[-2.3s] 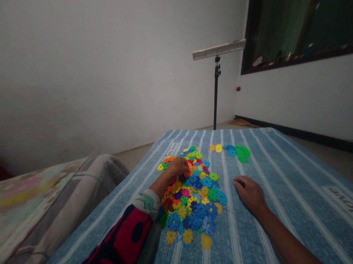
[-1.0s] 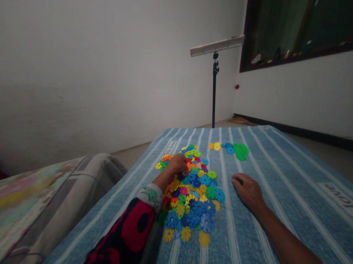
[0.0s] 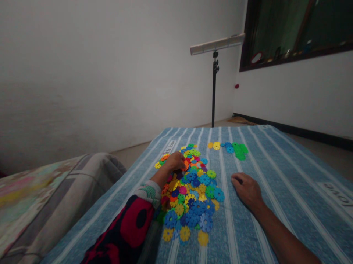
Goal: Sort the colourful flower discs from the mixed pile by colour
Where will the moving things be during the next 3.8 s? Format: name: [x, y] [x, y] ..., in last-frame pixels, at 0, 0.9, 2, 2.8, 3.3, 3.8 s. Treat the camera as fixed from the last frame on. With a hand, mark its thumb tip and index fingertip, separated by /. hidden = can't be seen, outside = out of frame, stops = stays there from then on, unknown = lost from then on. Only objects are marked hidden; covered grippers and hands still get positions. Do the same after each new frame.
orange flower disc: [186, 164] [186, 164] [207, 153] hidden hidden hidden

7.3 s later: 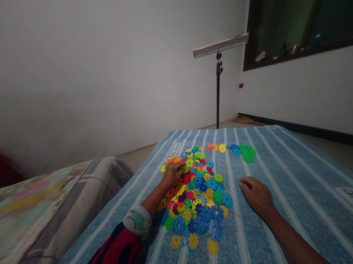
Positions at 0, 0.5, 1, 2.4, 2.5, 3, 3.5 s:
lime green flower disc: [185, 168] [188, 166] [189, 162] [191, 167] [191, 167] [191, 164] [190, 162]
left hand: [183, 171]/[187, 166] [186, 168]/[188, 162] [183, 165]/[188, 160] [193, 175]/[191, 172] [193, 176]/[191, 172] [189, 171]/[189, 167] [189, 169]/[190, 161]

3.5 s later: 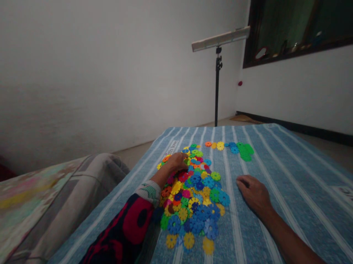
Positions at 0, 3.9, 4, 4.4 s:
lime green flower disc: [187, 161] [202, 143] stops
left hand: [185, 168]/[187, 159] [204, 149]/[203, 146] [207, 157]/[206, 155] [217, 181]/[217, 178]

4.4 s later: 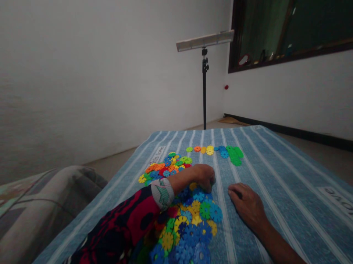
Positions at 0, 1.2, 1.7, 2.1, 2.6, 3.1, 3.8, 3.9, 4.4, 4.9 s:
left hand: [208, 193]/[209, 188] [185, 162]/[187, 160] [186, 161]/[184, 160] [189, 154]/[185, 153] [184, 161]/[186, 156] [189, 156]/[187, 155] [190, 152]/[190, 147] [190, 152]/[190, 147] [193, 150]/[191, 147] [192, 150]/[190, 147]

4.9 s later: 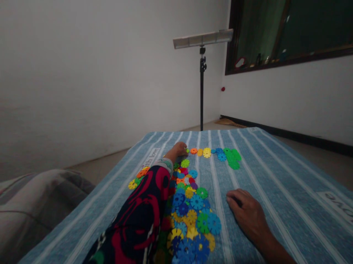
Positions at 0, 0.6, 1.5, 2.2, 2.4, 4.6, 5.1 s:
lime green flower disc: [185, 164] [185, 164] [185, 163] [185, 163] [180, 156] [184, 157] [184, 157]
left hand: [188, 152]/[186, 149] [179, 161]/[180, 158] [188, 161]/[185, 161] [185, 163]/[184, 161] [186, 150]/[185, 147] unknown

